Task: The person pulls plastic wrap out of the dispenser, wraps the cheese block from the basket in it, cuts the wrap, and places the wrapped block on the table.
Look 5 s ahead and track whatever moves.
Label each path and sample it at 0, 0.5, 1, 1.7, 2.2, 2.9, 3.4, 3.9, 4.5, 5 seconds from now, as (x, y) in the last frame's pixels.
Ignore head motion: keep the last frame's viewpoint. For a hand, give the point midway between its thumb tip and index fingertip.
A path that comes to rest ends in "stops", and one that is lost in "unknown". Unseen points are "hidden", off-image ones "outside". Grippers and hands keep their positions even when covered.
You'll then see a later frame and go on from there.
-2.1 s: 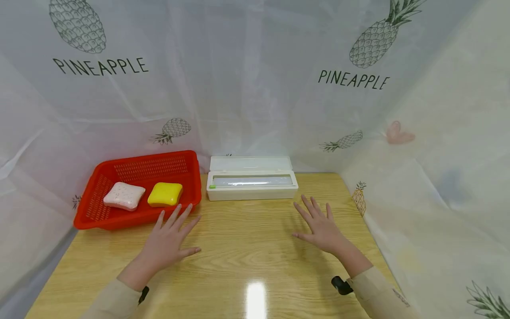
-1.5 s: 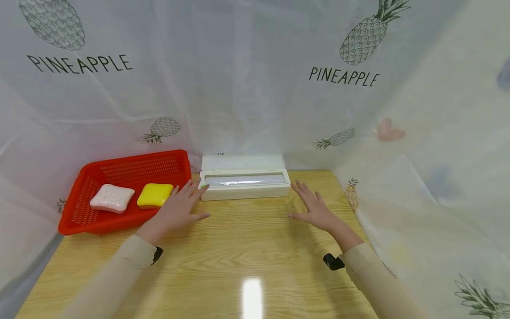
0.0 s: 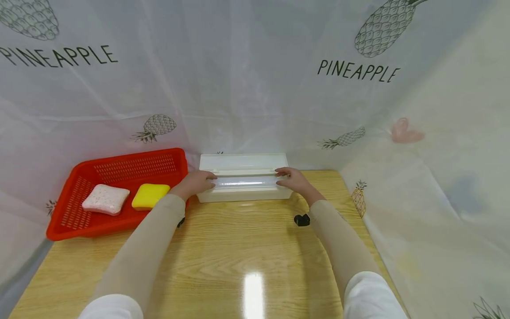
clear plastic wrap sheet: (245, 183) (245, 183) (245, 182) (245, 180) (246, 178) (246, 174) (246, 170) (246, 164) (246, 156) (247, 150)
left hand: (214, 183) (211, 183) (210, 184) (208, 180) (206, 177) (204, 172) (202, 160) (199, 145) (197, 125) (193, 109)
right hand: (277, 177) (276, 177) (278, 180) (283, 176) (285, 175) (290, 166) (295, 156) (301, 143) (308, 124) (315, 109)

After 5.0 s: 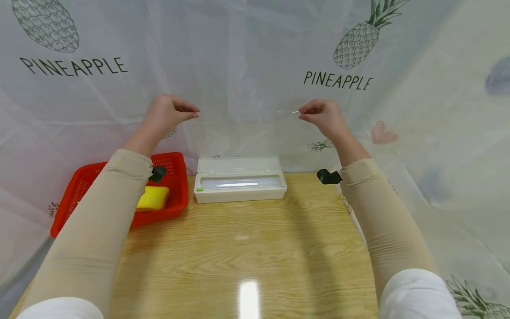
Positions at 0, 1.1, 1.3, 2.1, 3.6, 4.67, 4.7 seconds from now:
clear plastic wrap sheet: (244, 149) (249, 181) (246, 189) (245, 230) (245, 239) stops
left hand: (196, 113) (186, 187) (187, 213) (196, 301) (200, 311) (167, 240) (165, 236)
right hand: (302, 113) (327, 179) (329, 197) (310, 277) (295, 271) (277, 243) (275, 241)

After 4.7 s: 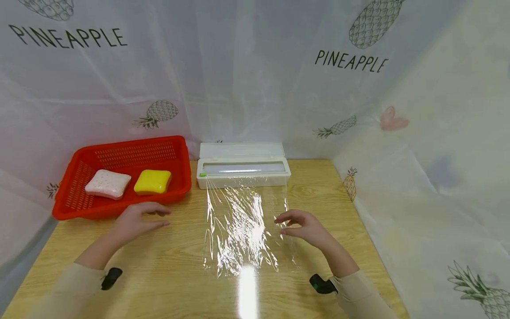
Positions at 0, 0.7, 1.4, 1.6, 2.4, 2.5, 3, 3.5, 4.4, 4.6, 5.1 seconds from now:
yellow cheese block: (152, 182) (152, 182) (155, 179) (157, 179) (168, 163) (174, 163) (215, 187) (245, 217) (251, 233) stops
left hand: (168, 221) (145, 186) (147, 191) (149, 190) (161, 169) (167, 170) (207, 197) (241, 229) (237, 239) (236, 241) (219, 262)
right hand: (280, 228) (247, 217) (243, 225) (243, 225) (242, 225) (242, 226) (247, 227) (259, 227) (264, 247) (265, 248) (286, 258)

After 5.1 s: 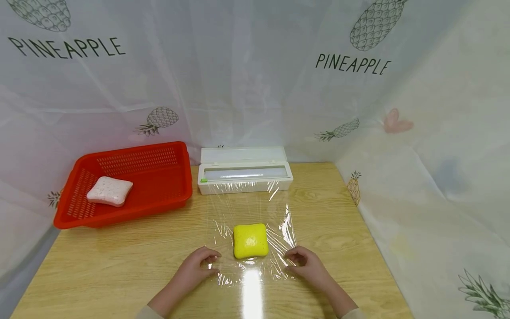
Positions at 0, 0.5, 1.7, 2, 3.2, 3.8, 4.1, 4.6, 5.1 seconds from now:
left hand: (220, 270) (204, 293) (206, 296) (206, 296) (212, 272) (206, 297) stops
right hand: (287, 266) (301, 284) (299, 282) (300, 284) (294, 262) (301, 279) (303, 287) (304, 288) (305, 283)

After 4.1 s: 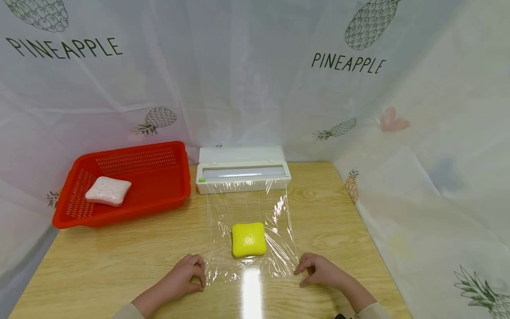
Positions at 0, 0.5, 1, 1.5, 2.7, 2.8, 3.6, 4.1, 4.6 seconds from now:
clear plastic wrap sheet: (249, 229) (249, 230) (248, 230) (249, 229) (247, 220) stops
left hand: (203, 296) (202, 295) (201, 295) (200, 292) (203, 247) (204, 246) (208, 247) (202, 246) (214, 244)
right hand: (300, 285) (302, 286) (303, 280) (303, 275) (299, 239) (297, 238) (292, 238) (294, 238) (283, 238)

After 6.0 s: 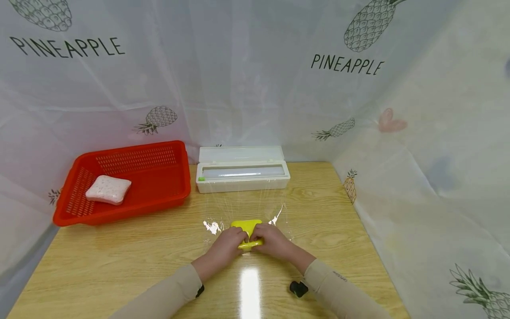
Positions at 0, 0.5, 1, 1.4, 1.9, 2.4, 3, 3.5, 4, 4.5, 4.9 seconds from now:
yellow cheese block: (248, 234) (248, 226) (248, 218) (247, 211) (246, 209) (246, 205) stops
clear plastic wrap sheet: (247, 218) (247, 213) (247, 208) (247, 204) stops
left hand: (244, 251) (244, 239) (242, 228) (240, 216) (240, 207) (239, 206) (234, 202) (211, 210) (207, 221) (210, 214) (212, 213)
right hand: (252, 250) (253, 235) (255, 226) (255, 214) (254, 205) (253, 203) (262, 194) (284, 208) (279, 223) (278, 214) (284, 209)

